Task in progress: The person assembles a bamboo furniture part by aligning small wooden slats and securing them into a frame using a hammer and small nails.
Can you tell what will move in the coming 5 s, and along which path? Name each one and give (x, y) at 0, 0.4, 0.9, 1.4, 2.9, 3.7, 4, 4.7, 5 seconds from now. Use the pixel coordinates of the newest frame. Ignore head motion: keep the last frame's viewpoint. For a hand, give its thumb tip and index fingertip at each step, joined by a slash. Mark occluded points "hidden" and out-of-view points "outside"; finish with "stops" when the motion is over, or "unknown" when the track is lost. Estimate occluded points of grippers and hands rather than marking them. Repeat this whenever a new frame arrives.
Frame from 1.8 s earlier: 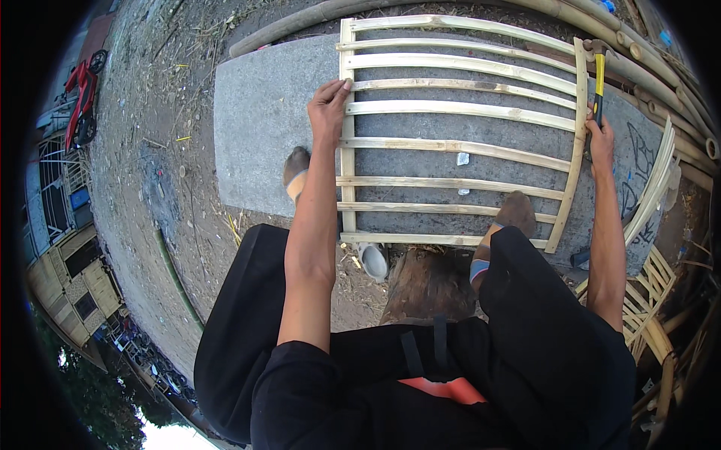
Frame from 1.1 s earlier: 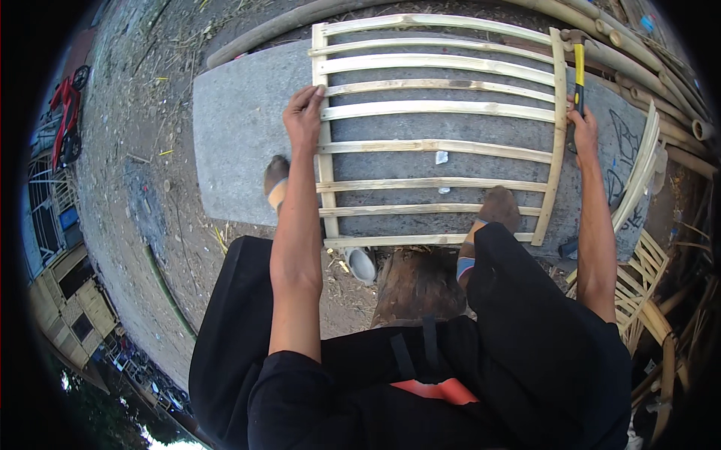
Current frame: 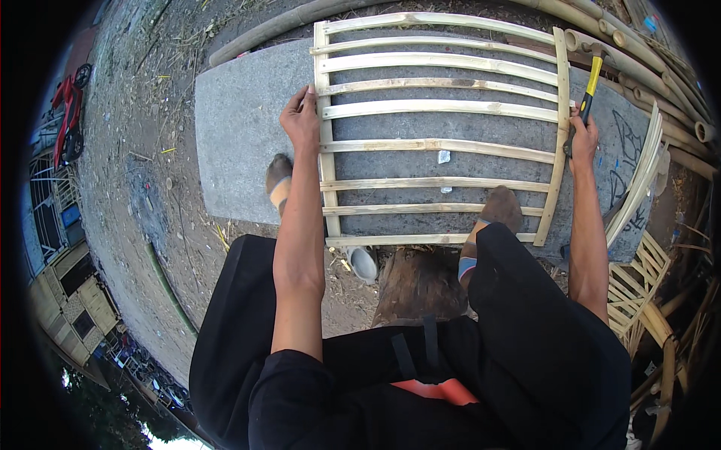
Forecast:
yellow and black claw hammer: (590, 90) (588, 91) (590, 92) (588, 92) (588, 95) (610, 101) (572, 38) (363, 83) (365, 88)
left hand: (313, 88)/(312, 87) (318, 88)/(316, 87) (314, 92)/(315, 90) (314, 94)/(313, 92) (315, 85)/(311, 84) (327, 86)/(321, 84) stops
right hand: (574, 115)/(572, 104) (572, 117)/(571, 105) (574, 117)/(573, 105) (573, 115)/(570, 104) (572, 116)/(571, 105) (586, 123)/(586, 114) (566, 97)/(560, 86) (394, 108)/(403, 103) (396, 113)/(408, 111)

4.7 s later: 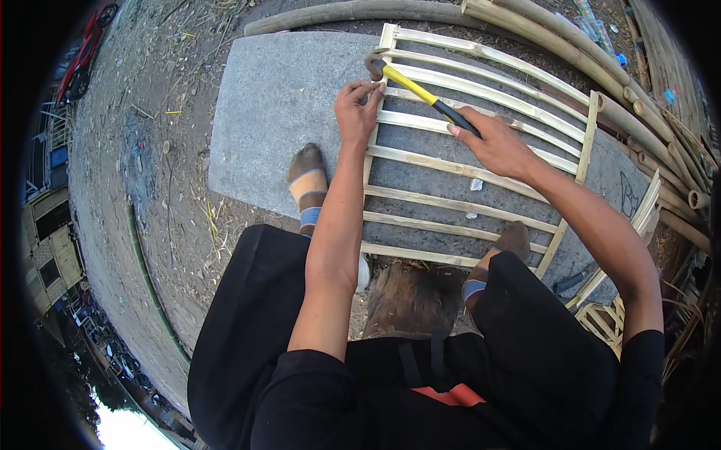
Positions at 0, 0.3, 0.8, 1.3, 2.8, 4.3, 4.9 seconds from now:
yellow and black claw hammer: (426, 97) (425, 101) (433, 105) (468, 98) (530, 149) (523, 156) (488, 140)
left hand: (381, 89)/(375, 85) (382, 89)/(373, 85) (383, 90)/(376, 82) (360, 79)/(357, 72) (358, 102)/(367, 81) (347, 111)/(355, 93) (342, 108)/(340, 100)
right hand: (452, 130)/(456, 126) (452, 135)/(459, 135) (455, 139)/(462, 140) (481, 139)/(480, 136) (517, 195)/(515, 184) (511, 200)/(509, 191) (503, 188)/(502, 174)

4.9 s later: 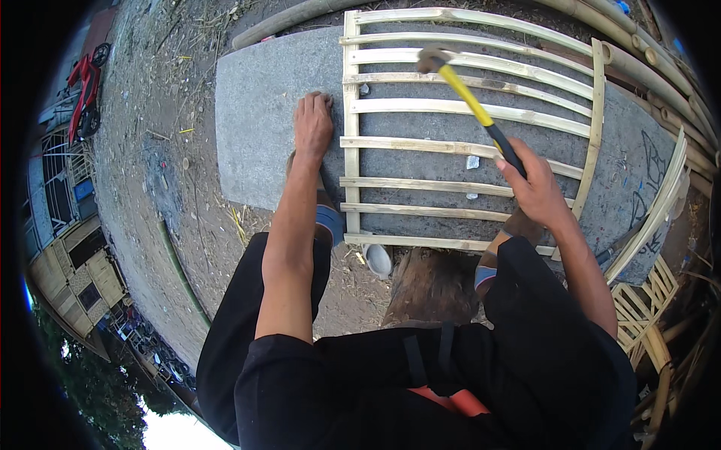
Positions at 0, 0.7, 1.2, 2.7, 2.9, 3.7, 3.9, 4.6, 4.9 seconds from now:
yellow and black claw hammer: (478, 111) (415, 108) (435, 112) (479, 116) (487, 120) (483, 120) (476, 119) (474, 104) (493, 104)
left hand: (331, 103)/(327, 96) (332, 104)/(318, 90) (330, 105)/(323, 96) (334, 84)/(331, 80) (345, 74)/(343, 70) (349, 74)/(346, 71) stops
right hand: (501, 163)/(501, 147) (450, 134)/(449, 122) (470, 150)/(469, 137) (495, 167)/(498, 153) (499, 172)/(500, 158) (497, 175)/(497, 162) (492, 173)/(492, 163) (485, 162)/(484, 148) (501, 163)/(497, 147)

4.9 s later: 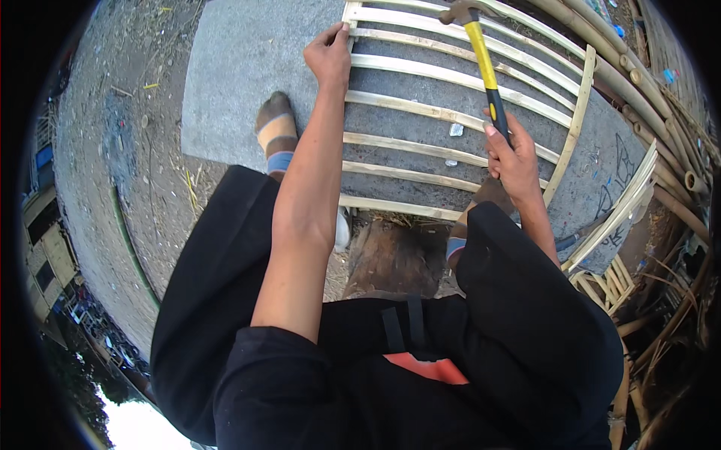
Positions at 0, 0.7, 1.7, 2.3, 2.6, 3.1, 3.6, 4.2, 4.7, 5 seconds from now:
yellow and black claw hammer: (488, 74) (616, 177) (544, 133) (552, 148) (576, 214) (573, 175) (581, 169) (559, 151) outside outside
bamboo slat with dark marks: (471, 55) (472, 53) (471, 54) (471, 55) (482, 56) (475, 56) (481, 54) (444, 56) (462, 52) (462, 52)
right hand: (489, 128)/(484, 115) (587, 226)/(587, 208) (530, 187)/(526, 168) (535, 203)/(533, 183) (547, 247)/(553, 231) (558, 206)/(570, 198) (573, 199)/(582, 187) (521, 93)/(525, 79) (592, 38)/(583, 11) outside

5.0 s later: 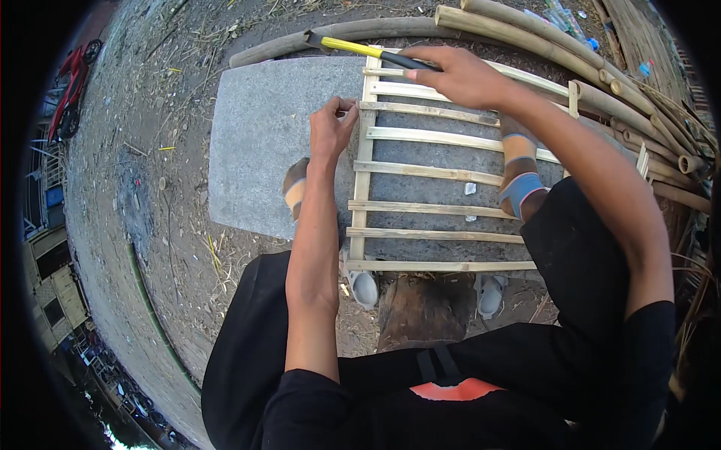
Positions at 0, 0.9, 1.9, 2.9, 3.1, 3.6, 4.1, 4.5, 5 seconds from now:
yellow and black claw hammer: (370, 52) (414, 95) (410, 124) (413, 113) (410, 121) (415, 110) (407, 122) (411, 97) (427, 14)
small nail: (356, 103) (372, 102) stops
left hand: (358, 105)/(353, 104) (369, 106)/(366, 99) (372, 107)/(342, 72) (374, 106)/(343, 73) (376, 106)/(345, 72) (374, 107)/(342, 75) (376, 104)/(344, 74) (381, 108)/(359, 85) (390, 119)/(365, 97)
right hand: (411, 72)/(405, 51) (426, 138)/(426, 122) (432, 157)/(433, 140) (433, 152)/(434, 136) (432, 153)/(434, 137) (431, 150)/(435, 135) (429, 149)/(432, 133) (431, 131)/(433, 114) (463, 51)/(469, 38)

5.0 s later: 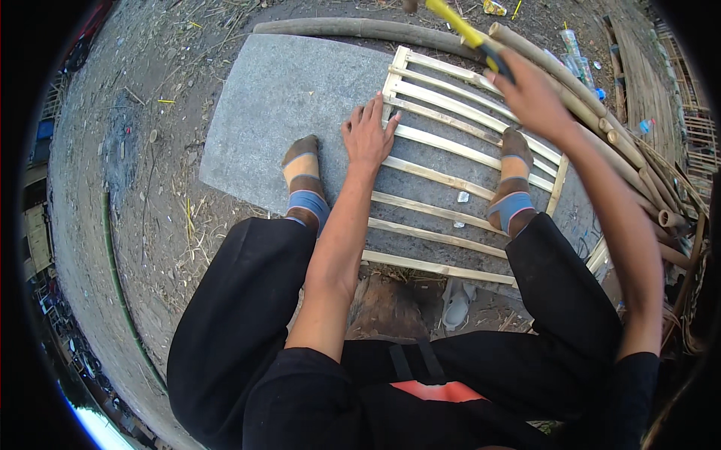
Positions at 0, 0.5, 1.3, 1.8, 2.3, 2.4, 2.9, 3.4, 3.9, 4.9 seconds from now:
yellow and black claw hammer: (466, 33) (419, 124) (423, 108) (421, 118) (421, 117) (422, 118) (424, 126) (424, 122) (433, 96) (443, 107)
right hand: (490, 72)/(497, 63) (430, 155)/(439, 154) (433, 142)/(440, 141) (434, 151)/(440, 151) (432, 150)/(439, 152) (431, 151)/(439, 154) (432, 156)/(438, 158) (431, 154)/(437, 155) (433, 137)/(439, 135) (448, 140)/(453, 137)

